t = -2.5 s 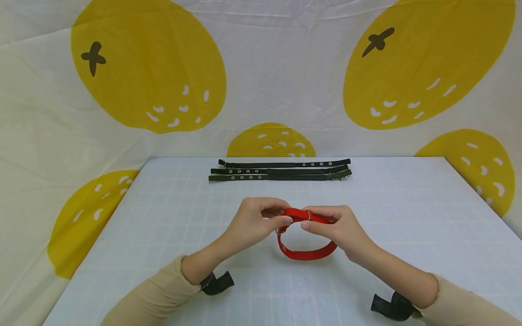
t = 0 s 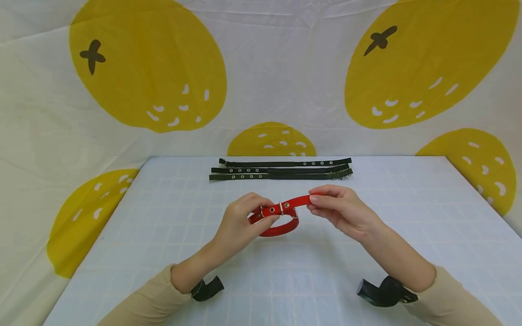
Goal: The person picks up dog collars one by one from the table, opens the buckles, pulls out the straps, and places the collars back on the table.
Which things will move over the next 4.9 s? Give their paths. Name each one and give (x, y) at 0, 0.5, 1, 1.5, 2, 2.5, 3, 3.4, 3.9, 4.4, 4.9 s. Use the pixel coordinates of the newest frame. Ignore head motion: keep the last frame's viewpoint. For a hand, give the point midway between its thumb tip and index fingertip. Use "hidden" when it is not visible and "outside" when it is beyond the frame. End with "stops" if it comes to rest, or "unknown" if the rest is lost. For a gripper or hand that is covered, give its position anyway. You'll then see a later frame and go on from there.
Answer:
red dog collar: (277, 231) (280, 235) (281, 235) (284, 236) (286, 234) (286, 237) (289, 247) (290, 248) (288, 247) (288, 256) (290, 250)
left hand: (276, 215) (278, 215) (280, 212) (276, 211) (275, 211) (271, 217) (278, 227) (283, 233) (282, 232) (281, 232) (291, 233)
right hand: (311, 193) (310, 196) (298, 220) (304, 218) (311, 216) (312, 220) (300, 224) (296, 227) (300, 227) (300, 224) (291, 231)

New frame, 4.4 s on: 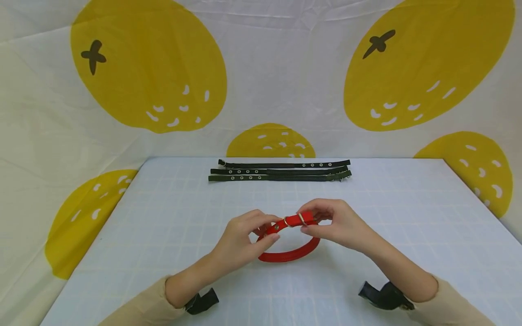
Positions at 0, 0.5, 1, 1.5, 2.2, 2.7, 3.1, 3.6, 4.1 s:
red dog collar: (288, 256) (290, 251) (288, 244) (290, 240) (284, 194) (282, 181) (281, 185) stops
left hand: (281, 232) (291, 233) (279, 229) (255, 208) (212, 170) (211, 171) (211, 175) (211, 177) (208, 181)
right hand: (299, 225) (291, 231) (302, 223) (323, 204) (358, 168) (365, 165) (354, 171) (350, 175) (352, 178)

